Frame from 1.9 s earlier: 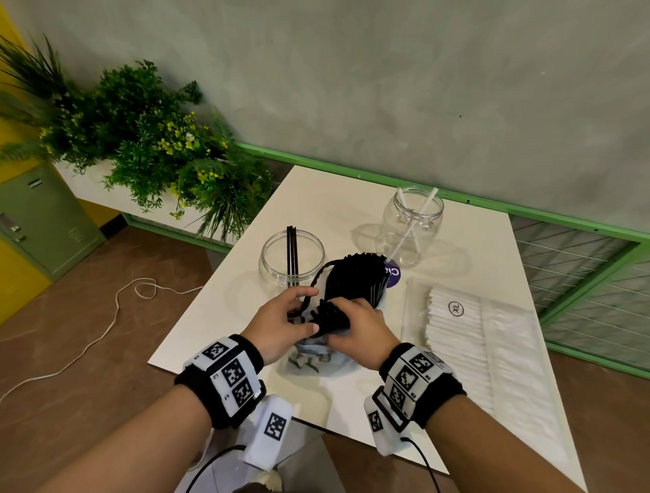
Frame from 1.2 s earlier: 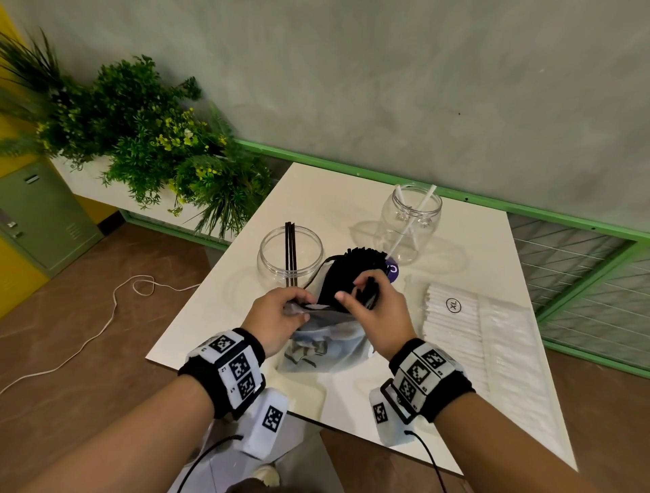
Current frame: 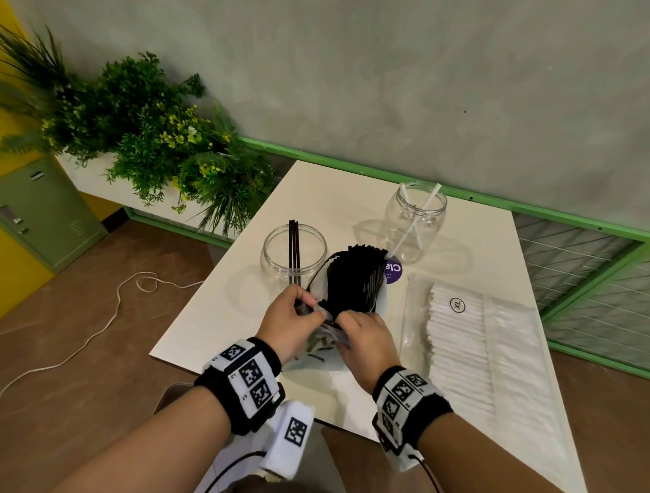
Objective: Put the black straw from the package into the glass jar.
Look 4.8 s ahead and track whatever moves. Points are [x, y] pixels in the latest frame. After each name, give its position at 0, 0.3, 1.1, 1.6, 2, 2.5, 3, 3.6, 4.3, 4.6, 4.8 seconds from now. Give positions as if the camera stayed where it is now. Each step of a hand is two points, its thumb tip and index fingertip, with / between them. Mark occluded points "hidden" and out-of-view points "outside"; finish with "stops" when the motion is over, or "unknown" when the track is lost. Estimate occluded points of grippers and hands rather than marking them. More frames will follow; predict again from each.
plastic package of black straws: [343, 305] [342, 308] [344, 308] [342, 312] [342, 312] [337, 311] [337, 312] [340, 315] [333, 321] stops
left hand: [332, 314]/[318, 304] [317, 314]/[321, 295] [330, 319]/[333, 281] [309, 313]/[323, 291] [317, 311]/[319, 272] [315, 319]/[320, 271] [308, 312]/[296, 276] [313, 310]/[314, 270] [308, 317]/[321, 290] [327, 331]/[325, 294] [334, 333]/[321, 299]
right hand: [336, 342]/[340, 334] [340, 332]/[337, 328] [336, 330]/[335, 307] [372, 293]/[391, 252] [373, 298]/[372, 263] [330, 328]/[331, 308] [333, 322]/[330, 312] [337, 332]/[336, 325] [342, 320]/[346, 290] [345, 357]/[346, 334] [361, 354]/[355, 342]

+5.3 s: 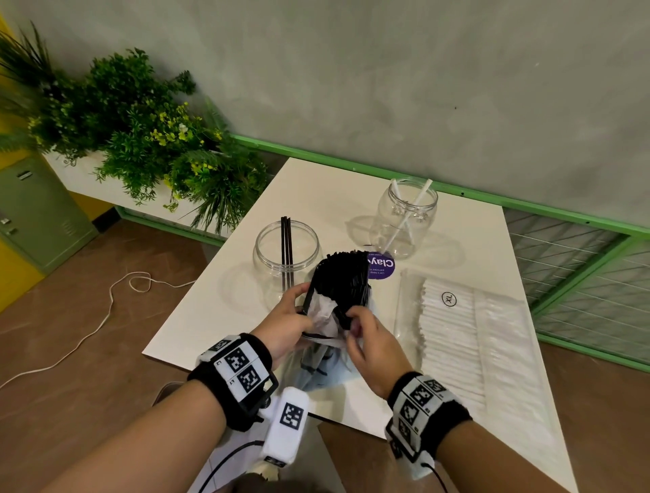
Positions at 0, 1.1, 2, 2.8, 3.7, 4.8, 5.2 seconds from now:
plastic package of black straws: [329, 317] [360, 298] [364, 314] [365, 311] [292, 320] [214, 283] [210, 284]
left hand: [315, 328]/[317, 287] [318, 329]/[333, 296] [316, 311]/[338, 281] [353, 345]/[328, 318] [256, 338]/[272, 309] [202, 304]/[199, 284] [195, 300]/[200, 285]
right hand: [345, 334]/[343, 317] [350, 324]/[379, 281] [360, 341]/[390, 289] [364, 334]/[381, 299] [285, 351]/[299, 297] [206, 301]/[225, 264] [214, 299]/[228, 281]

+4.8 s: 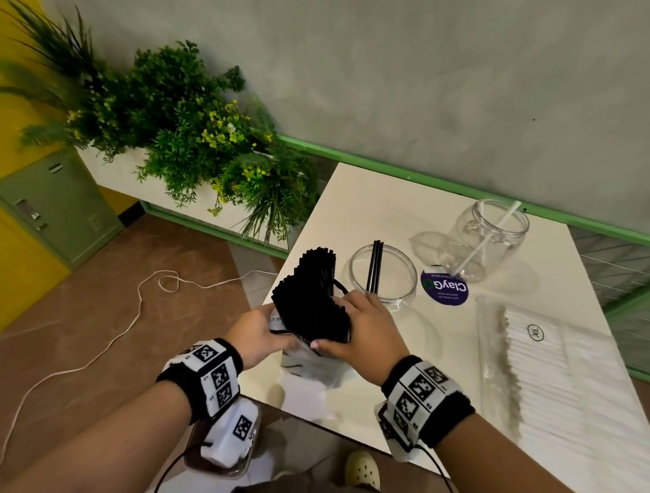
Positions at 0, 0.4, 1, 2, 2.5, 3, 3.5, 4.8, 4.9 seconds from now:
plastic package of black straws: [313, 320] [312, 323] [322, 327] [326, 327] stops
bunch of black straws: hidden hidden [362, 305] [380, 253] [415, 232] [391, 258] [390, 270] [378, 272] [378, 270]
left hand: [299, 343]/[294, 318] [310, 348]/[291, 319] [308, 347]/[295, 316] [313, 354]/[303, 321] stops
right hand: [313, 344]/[323, 299] [317, 340]/[330, 319] [336, 300]/[346, 302] [378, 207]/[390, 174] [428, 178]/[453, 142] [406, 228]/[417, 214] [396, 243]/[403, 233] [381, 240]/[386, 240] [382, 232]/[383, 232]

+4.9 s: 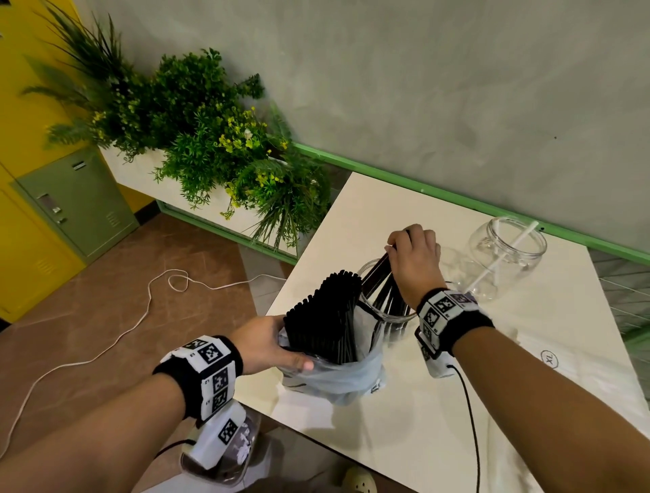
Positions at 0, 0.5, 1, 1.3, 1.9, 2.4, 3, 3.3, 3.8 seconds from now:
plastic package of black straws: [333, 340] [335, 344] [334, 343] [333, 343] [333, 343] [318, 352] [316, 349] stops
left hand: [315, 365]/[308, 329] [314, 370]/[311, 335] [314, 371]/[310, 335] [313, 370]/[309, 332] [314, 370]/[309, 335] [300, 371]/[288, 355] [299, 360]/[296, 344] [305, 375]/[297, 341] [308, 367]/[299, 334]
right hand: [393, 247]/[394, 246] [389, 253]/[392, 248] [401, 244]/[397, 241] [397, 247]/[394, 240] [401, 241]/[402, 225] [312, 387]/[354, 292] [314, 376]/[333, 315] [316, 365]/[335, 327] [326, 356]/[334, 329]

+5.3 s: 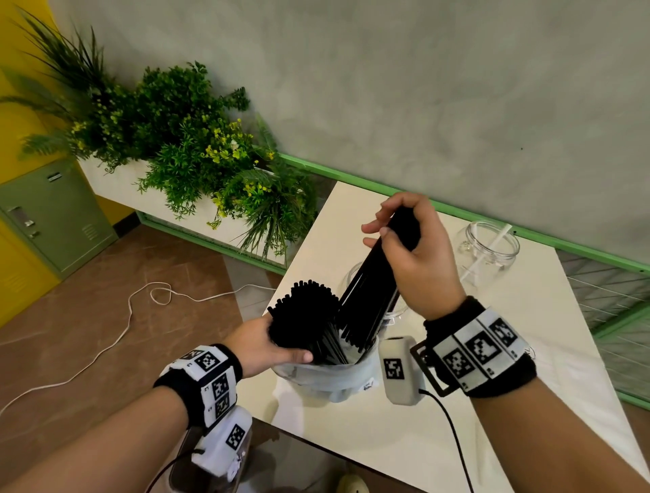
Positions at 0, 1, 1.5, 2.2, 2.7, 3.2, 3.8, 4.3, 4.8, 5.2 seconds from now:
bunch of black straws: [377, 278] [411, 256] [375, 279] [381, 280] hidden hidden hidden hidden hidden hidden
right hand: [389, 231]/[383, 208] [437, 244]/[439, 217] [378, 256]/[377, 248] [399, 270]/[402, 252] [343, 285]/[344, 257] [407, 283]/[401, 277] [396, 271]/[386, 268] [378, 278]/[365, 260] [370, 274]/[368, 248] [377, 251]/[379, 250]

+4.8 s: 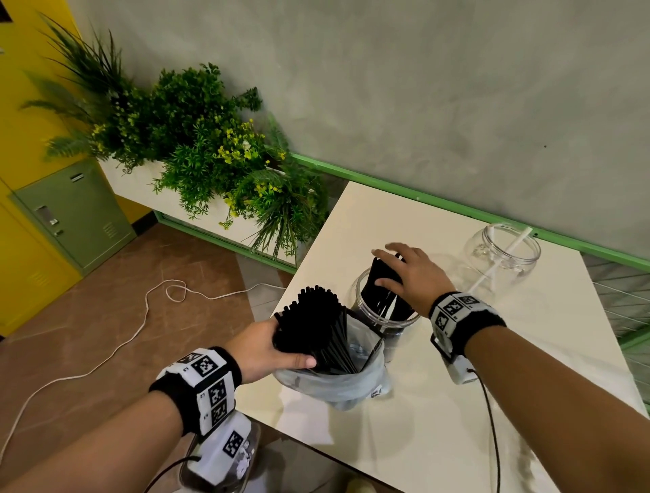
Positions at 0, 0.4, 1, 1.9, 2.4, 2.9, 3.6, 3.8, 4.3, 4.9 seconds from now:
bunch of black straws: hidden hidden hidden hidden hidden [345, 340] [379, 309] [400, 283] [444, 242] [389, 285]
right hand: [380, 279]/[378, 252] [387, 255]/[389, 254] [342, 329]/[352, 277] [353, 396]/[354, 380] [345, 375]/[341, 364] [333, 349]/[343, 326] [380, 279]/[388, 257] [413, 249]/[443, 202] [467, 221]/[504, 186] [389, 277]/[398, 263]

